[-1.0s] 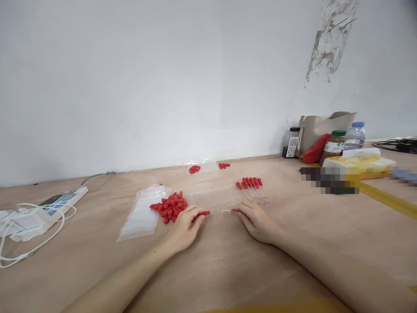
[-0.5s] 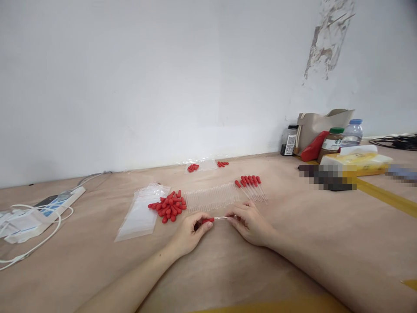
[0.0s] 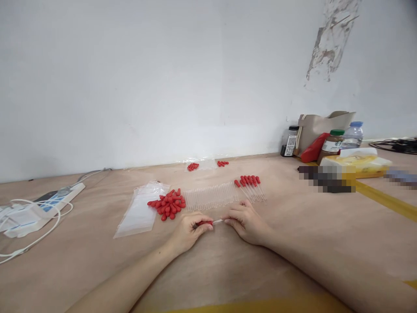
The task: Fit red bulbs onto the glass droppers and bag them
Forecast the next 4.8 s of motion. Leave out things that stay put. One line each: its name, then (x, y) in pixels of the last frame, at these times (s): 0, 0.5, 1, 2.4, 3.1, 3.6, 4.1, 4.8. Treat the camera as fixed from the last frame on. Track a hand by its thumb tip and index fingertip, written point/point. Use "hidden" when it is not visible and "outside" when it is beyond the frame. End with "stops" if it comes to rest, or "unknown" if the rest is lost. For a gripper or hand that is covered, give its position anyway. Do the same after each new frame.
red rubber bulb: (207, 223) (204, 220) (204, 225) (244, 181) hidden hidden hidden hidden
red rubber bulb: hidden hidden hidden hidden hidden hidden (154, 187) (171, 195)
left hand: (213, 226)/(215, 223) (210, 223)/(210, 222) (213, 226)/(212, 227) (207, 227)/(213, 222) (208, 227)/(213, 222) (208, 228)/(213, 223) (161, 187)/(157, 189) (177, 191)/(179, 189)
right hand: (228, 218)/(224, 222) (225, 218)/(221, 222) (225, 219)/(222, 223) (243, 183)/(248, 191) (239, 187)/(242, 192) (239, 191)/(238, 190) (242, 205)/(235, 196) (242, 207)/(232, 202)

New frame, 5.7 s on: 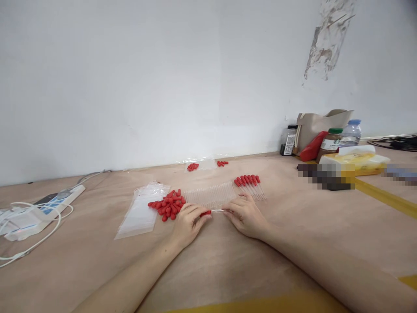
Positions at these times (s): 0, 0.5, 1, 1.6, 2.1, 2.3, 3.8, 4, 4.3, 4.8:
red rubber bulb: (206, 213) (211, 219) (211, 220) (210, 217) (242, 177) (241, 178) hidden hidden hidden hidden
glass dropper tube: (220, 210) (220, 214) (220, 218) (218, 217) (249, 186) (248, 187) hidden hidden hidden hidden
left hand: (210, 216)/(211, 213) (213, 221)/(216, 220) (214, 222)/(214, 223) (211, 219)/(215, 215) (207, 217)/(211, 209) (207, 218)/(211, 212) (206, 212)/(206, 211) (185, 191)/(184, 193) (177, 187)/(175, 189) (182, 180)/(178, 183)
right hand: (229, 211)/(223, 212) (230, 212)/(221, 214) (228, 215)/(223, 219) (222, 218)/(223, 220) (248, 183)/(253, 193) (246, 183)/(250, 190) (230, 188)/(233, 188) unknown

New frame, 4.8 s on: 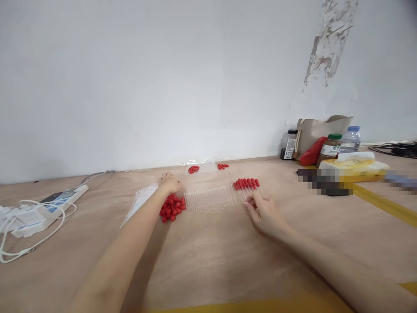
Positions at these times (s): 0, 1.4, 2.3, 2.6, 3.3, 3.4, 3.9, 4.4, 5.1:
red rubber bulb: hidden (207, 218) (206, 227) (206, 227) (232, 187) (241, 182) (243, 181) hidden hidden
glass dropper tube: (246, 201) (218, 217) (217, 224) (216, 224) (240, 196) (247, 192) (248, 189) hidden hidden
left hand: (183, 182)/(179, 185) (208, 220)/(212, 220) (211, 226)/(211, 228) (211, 226)/(211, 228) (207, 221)/(211, 213) (208, 222)/(212, 220) (207, 222)/(210, 224) stops
right hand: (248, 204)/(248, 204) (225, 216)/(221, 218) (221, 221)/(225, 228) (219, 222)/(222, 228) (242, 196)/(244, 204) (248, 190)/(252, 197) (247, 187)/(250, 194) (242, 189)/(249, 199) (236, 192)/(235, 191)

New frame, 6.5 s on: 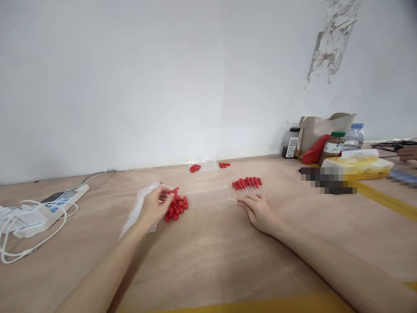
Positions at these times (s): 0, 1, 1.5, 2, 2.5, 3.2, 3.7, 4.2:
red rubber bulb: (173, 192) (211, 216) (215, 222) (214, 223) (214, 225) (245, 174) hidden hidden
glass dropper tube: (236, 201) (226, 215) (226, 219) (225, 223) (223, 224) (251, 183) hidden hidden
left hand: (172, 195)/(172, 194) (213, 219)/(214, 218) (217, 222)/(219, 224) (217, 224)/(218, 227) (217, 225)/(218, 226) (212, 223)/(216, 211) (212, 222)/(216, 224) (212, 222)/(215, 226)
right hand: (247, 204)/(237, 201) (234, 218)/(227, 217) (234, 219)/(224, 219) (233, 221)/(226, 223) (228, 223)/(228, 226) (250, 183)/(253, 190) (249, 186)/(252, 190) (235, 191)/(236, 191)

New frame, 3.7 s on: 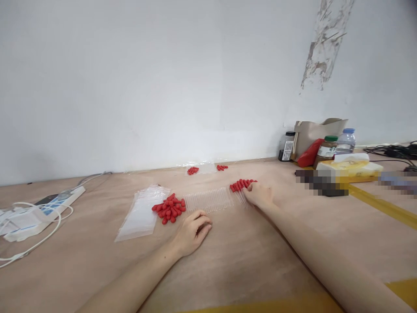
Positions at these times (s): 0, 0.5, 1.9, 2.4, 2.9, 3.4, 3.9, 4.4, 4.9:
red rubber bulb: hidden hidden hidden (211, 215) (215, 219) (219, 226) (218, 228) (237, 180) hidden
glass dropper tube: hidden hidden (239, 207) (233, 213) (227, 219) (228, 224) (226, 226) (244, 190) hidden
right hand: (246, 188)/(249, 193) (233, 193)/(233, 193) (247, 212)/(242, 212) (242, 217)/(233, 214) (235, 221)/(227, 220) (236, 221)/(228, 224) (232, 225)/(230, 231) (245, 194)/(245, 201) (238, 190)/(240, 194)

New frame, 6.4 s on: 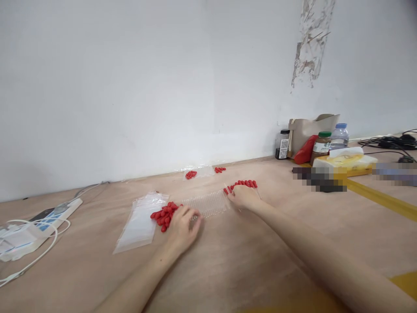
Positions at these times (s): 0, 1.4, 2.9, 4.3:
red rubber bulb: hidden (210, 231) (213, 232) (225, 191)
glass dropper tube: hidden (241, 206) (224, 229) (233, 200)
left hand: (199, 217)/(199, 218) (206, 231)/(209, 229) (218, 232)/(220, 237) (212, 230)/(215, 228)
right hand: (231, 195)/(234, 200) (246, 208)/(240, 207) (232, 227)/(230, 232) (234, 193)/(239, 198)

